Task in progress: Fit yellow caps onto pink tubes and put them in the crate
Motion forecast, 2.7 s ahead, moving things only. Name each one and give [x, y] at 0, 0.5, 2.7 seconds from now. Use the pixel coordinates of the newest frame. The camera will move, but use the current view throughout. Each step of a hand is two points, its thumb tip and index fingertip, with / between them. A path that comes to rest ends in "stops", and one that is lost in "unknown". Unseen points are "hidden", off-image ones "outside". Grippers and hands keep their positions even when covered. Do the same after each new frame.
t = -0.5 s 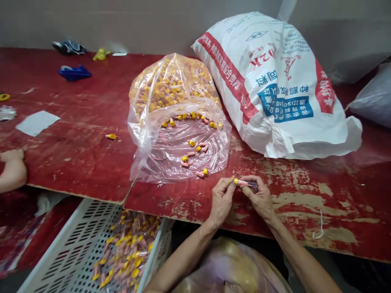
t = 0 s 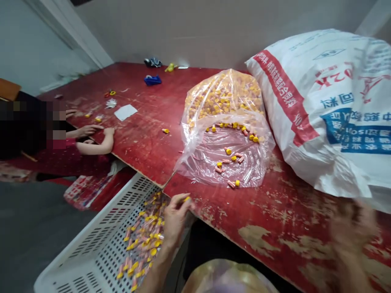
yellow cap with pink stick: [188, 200] [202, 198] hidden
clear plastic tube: [196, 209] [212, 206] hidden
left hand: [193, 200]/[190, 197] [201, 199]/[199, 193] [230, 158]/[230, 154]

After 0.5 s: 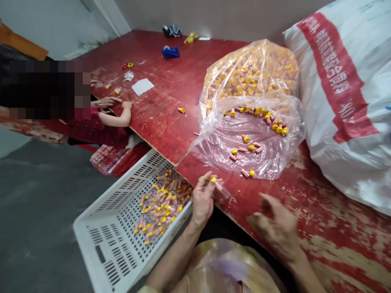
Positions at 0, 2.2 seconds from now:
left hand: [214, 182]/[211, 176] [248, 145]/[249, 141]
right hand: [247, 214]/[253, 194] [388, 194]/outside

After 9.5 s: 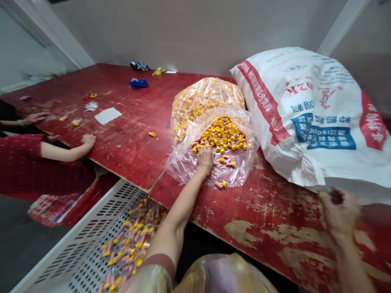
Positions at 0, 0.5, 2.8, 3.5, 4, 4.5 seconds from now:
yellow cap with pink stick: hidden hidden [249, 185] [240, 199] hidden hidden
clear plastic tube: hidden hidden [312, 202] [251, 209] hidden hidden
left hand: [211, 152]/[210, 150] [243, 189]/[243, 182] [247, 188]/[243, 184] [237, 198]/[235, 194] [150, 214]/[154, 211] [210, 150]/[212, 150]
right hand: [315, 194]/[322, 188] [261, 200]/[256, 187] [312, 204]/[311, 199] [262, 207]/[258, 196] unknown

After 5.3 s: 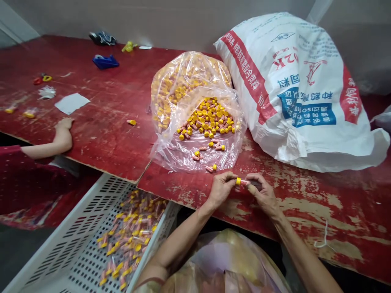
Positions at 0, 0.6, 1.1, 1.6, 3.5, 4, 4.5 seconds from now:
yellow cap with pink stick: [240, 181] [164, 189] hidden hidden hidden hidden hidden
clear plastic tube: [250, 184] [173, 193] hidden hidden hidden hidden hidden
left hand: [240, 180]/[239, 180] [167, 189]/[168, 186] [174, 157]/[179, 156] [185, 137]/[186, 136] [126, 209]/[125, 208] [182, 138]/[182, 137] [200, 153]/[197, 152]

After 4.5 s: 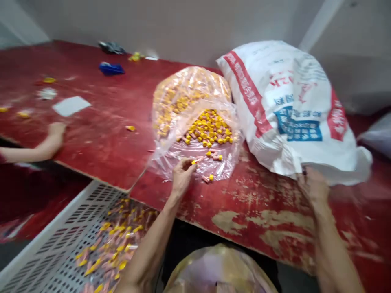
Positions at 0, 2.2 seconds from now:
left hand: [198, 164]/[196, 162] [183, 146]/[188, 145]
right hand: [297, 178]/[296, 174] [299, 173]/[305, 173]

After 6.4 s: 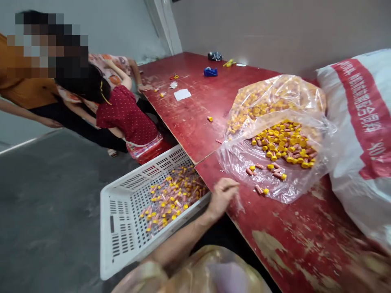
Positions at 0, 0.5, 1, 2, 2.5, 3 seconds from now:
left hand: [237, 188]/[239, 186] [224, 163]/[228, 162] [253, 141]/[254, 140] [292, 213]/[289, 207] [188, 180]/[190, 180] [266, 152]/[265, 153]

